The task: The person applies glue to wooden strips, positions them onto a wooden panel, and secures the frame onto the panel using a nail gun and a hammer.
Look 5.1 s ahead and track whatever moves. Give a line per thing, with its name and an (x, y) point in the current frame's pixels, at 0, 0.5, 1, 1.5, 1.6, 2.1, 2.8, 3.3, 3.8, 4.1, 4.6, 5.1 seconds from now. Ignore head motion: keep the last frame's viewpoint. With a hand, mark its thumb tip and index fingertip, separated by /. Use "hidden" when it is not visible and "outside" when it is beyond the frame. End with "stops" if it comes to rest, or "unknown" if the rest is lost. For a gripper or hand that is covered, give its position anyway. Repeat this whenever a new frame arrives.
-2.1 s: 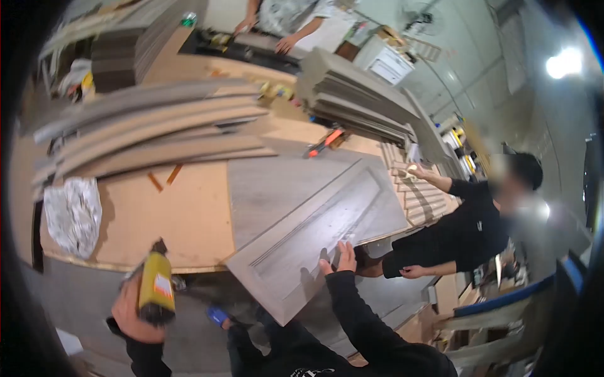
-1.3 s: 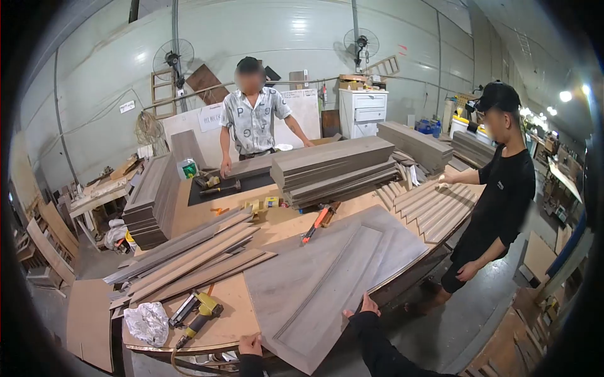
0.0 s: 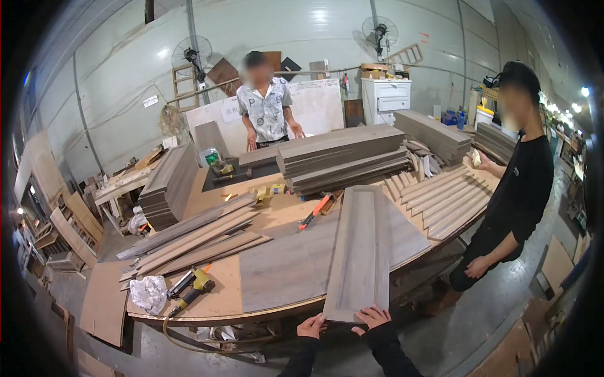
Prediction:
grey framed wooden panel: (361, 253) (359, 250) (357, 250) (357, 263) (357, 264) (360, 260) (345, 256) (343, 250) (343, 254) (344, 258) (345, 258) (346, 245)
yellow pneumatic nail gun: (192, 287) (192, 287) (192, 287) (192, 287) (192, 287) (192, 287) (192, 287) (209, 292) (286, 313) (291, 314) (291, 314) (273, 306)
left hand: (321, 317)/(322, 315) (321, 320)/(319, 317) (313, 323)/(314, 326) (318, 326)/(316, 315) (321, 322)/(320, 313) (322, 317)/(320, 312) (237, 307)/(233, 300) (207, 303)/(207, 288) (285, 321)/(289, 315) (289, 321)/(293, 315) (289, 319)/(293, 314) (270, 308)/(272, 301)
right hand: (358, 328)/(362, 315) (359, 325)/(361, 315) (360, 325)/(361, 315) (382, 324)/(389, 314) (382, 324)/(390, 315) (386, 322)/(390, 316) (354, 323)/(364, 304) (329, 318)/(331, 300) (329, 318)/(330, 299) (331, 319)/(330, 299) (331, 319)/(331, 299) (331, 316)/(337, 293)

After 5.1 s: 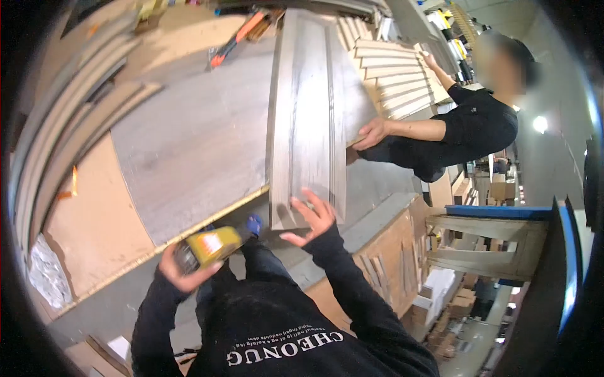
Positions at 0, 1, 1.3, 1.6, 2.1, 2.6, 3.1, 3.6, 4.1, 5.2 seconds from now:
grey framed wooden panel: (308, 113) (322, 231) (314, 240) (273, 236) (222, 240) (255, 154) (236, 195) (222, 203) (213, 191) (202, 207)
yellow pneumatic nail gun: (210, 248) (88, 216) (88, 216) (88, 216) (88, 216) (88, 216) (88, 216) (88, 216) (85, 219) (204, 302)
left hand: (217, 268)/(203, 238) (279, 96)/(271, 88) (269, 117)/(263, 117) (177, 144)/(166, 144) (126, 335)/(123, 323) (200, 263)/(199, 255) (229, 266)/(207, 265) (227, 269)/(212, 271) (95, 216)/(82, 206) (214, 312)/(202, 299)
right hand: (289, 230)/(298, 199) (338, 295)/(339, 300) (341, 286)/(342, 288) (351, 273)/(351, 272) (327, 130)/(326, 118) (263, 175)/(253, 142) (234, 253)/(212, 251) (230, 256)/(208, 257) (228, 257)/(206, 255) (231, 252)/(208, 249)

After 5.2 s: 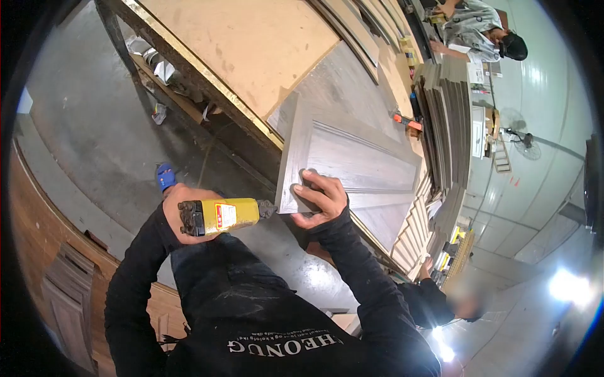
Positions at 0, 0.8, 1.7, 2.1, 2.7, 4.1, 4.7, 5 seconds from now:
grey framed wooden panel: (354, 168) (356, 166) (387, 185) (376, 219) (399, 244) (402, 231) (403, 238) (404, 232)
yellow pneumatic nail gun: (222, 215) (221, 216) (247, 2) stops
left hand: (218, 235)/(224, 209) (223, 233)/(224, 212) (309, 111)/(321, 95) (291, 237)/(290, 212) (335, 284)/(337, 277) (328, 258)/(335, 237) (341, 265)/(345, 252) (339, 260)/(341, 247)
right hand: (297, 213)/(299, 188) (296, 211)/(298, 188) (333, 214)/(346, 217) (343, 242)/(356, 240) (317, 283)/(338, 270) (337, 275)/(347, 263) (338, 274)/(351, 265) (336, 270)/(351, 261)

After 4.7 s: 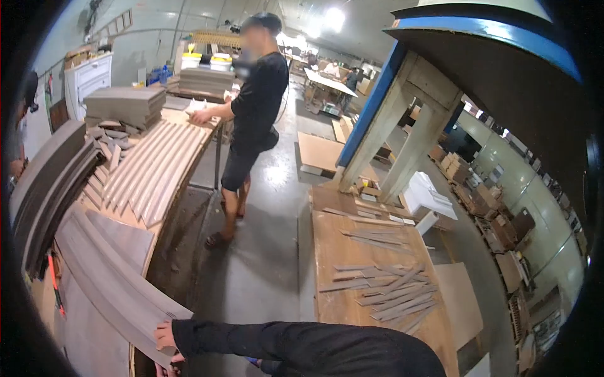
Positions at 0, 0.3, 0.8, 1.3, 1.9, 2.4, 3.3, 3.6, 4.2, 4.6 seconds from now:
grey framed wooden panel: (113, 287) (109, 290) (111, 301) (110, 307) (112, 305) (107, 309) (106, 303) (105, 301) (113, 307) (114, 308)
right hand: (179, 359)/(164, 348) (178, 357)/(162, 347) (171, 356)/(149, 346) (168, 354)/(146, 346) stops

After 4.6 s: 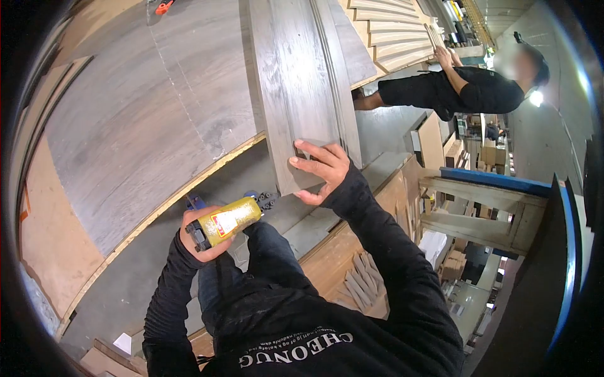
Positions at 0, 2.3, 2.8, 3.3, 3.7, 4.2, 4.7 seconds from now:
grey framed wooden panel: (302, 85) hidden hidden (305, 47) (239, 49) (274, 46) (262, 52)
yellow pneumatic nail gun: (226, 222) hidden hidden hidden (36, 229) stops

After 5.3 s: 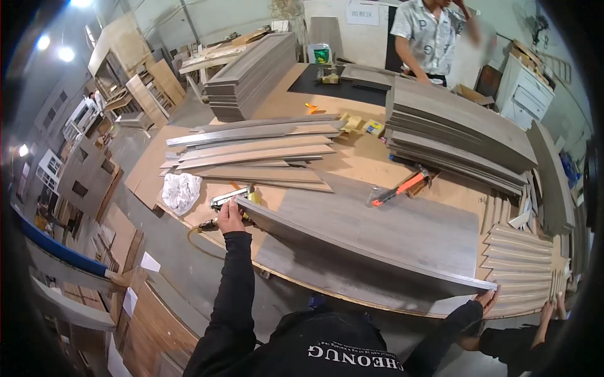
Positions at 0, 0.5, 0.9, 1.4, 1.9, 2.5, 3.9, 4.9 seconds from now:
grey framed wooden panel: (354, 259) (360, 258) (368, 261) (359, 264) (355, 260) (358, 258) (397, 264) (321, 244)
claw hammer with orange handle: (398, 189) (398, 189) (398, 189) (398, 189) (398, 189) (398, 189) (398, 189) (198, 234)
left hand: (230, 201)/(235, 196) (247, 197)/(248, 201) (275, 181)/(264, 154) (242, 225)/(239, 208) (241, 196)/(256, 198) (250, 195)/(258, 196) (343, 179)/(350, 164) (198, 243)/(210, 247)
right hand: (493, 293)/(499, 285) (501, 292)/(505, 286) (501, 288)/(501, 282) (499, 287)/(499, 282) (502, 291)/(504, 289) (501, 289)/(505, 284) (419, 276)/(444, 258) (319, 250)/(339, 240)

